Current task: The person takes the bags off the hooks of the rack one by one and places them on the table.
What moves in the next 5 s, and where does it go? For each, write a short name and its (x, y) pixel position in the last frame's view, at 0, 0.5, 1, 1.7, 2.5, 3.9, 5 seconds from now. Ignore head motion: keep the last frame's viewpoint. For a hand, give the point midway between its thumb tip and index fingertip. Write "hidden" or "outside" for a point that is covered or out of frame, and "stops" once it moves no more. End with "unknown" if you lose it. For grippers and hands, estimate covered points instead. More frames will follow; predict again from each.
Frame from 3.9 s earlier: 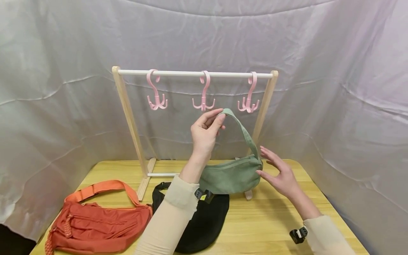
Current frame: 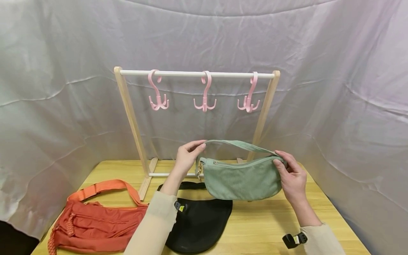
green shoulder bag: (244, 180) (243, 181) (243, 182) (244, 183) (245, 186) (265, 200) (285, 209)
left hand: (207, 143) (208, 149) (206, 152) (212, 164) (214, 167) (237, 177) (257, 185)
right hand: (276, 156) (276, 157) (277, 158) (277, 159) (277, 161) (295, 172) (310, 180)

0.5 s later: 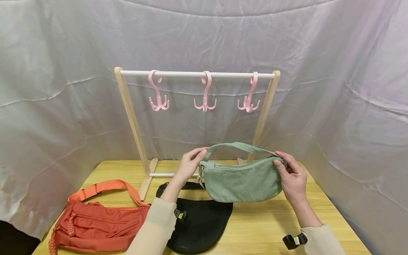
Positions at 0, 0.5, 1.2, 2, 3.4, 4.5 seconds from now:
green shoulder bag: (244, 181) (244, 182) (244, 183) (245, 186) (265, 200) (285, 209)
left hand: (208, 149) (206, 152) (213, 164) (215, 167) (237, 177) (257, 185)
right hand: (276, 157) (277, 158) (277, 159) (277, 161) (296, 172) (311, 180)

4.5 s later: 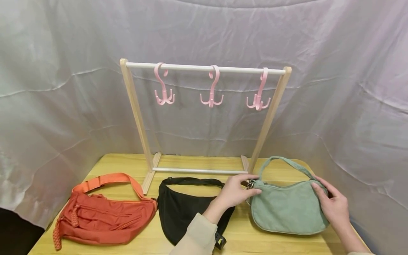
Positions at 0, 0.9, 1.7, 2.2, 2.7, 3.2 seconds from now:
green shoulder bag: (289, 208) (299, 208) (298, 211) stops
left hand: (262, 183) (271, 184) (267, 187) stops
right hand: (316, 180) (320, 180) (316, 184) (313, 187) stops

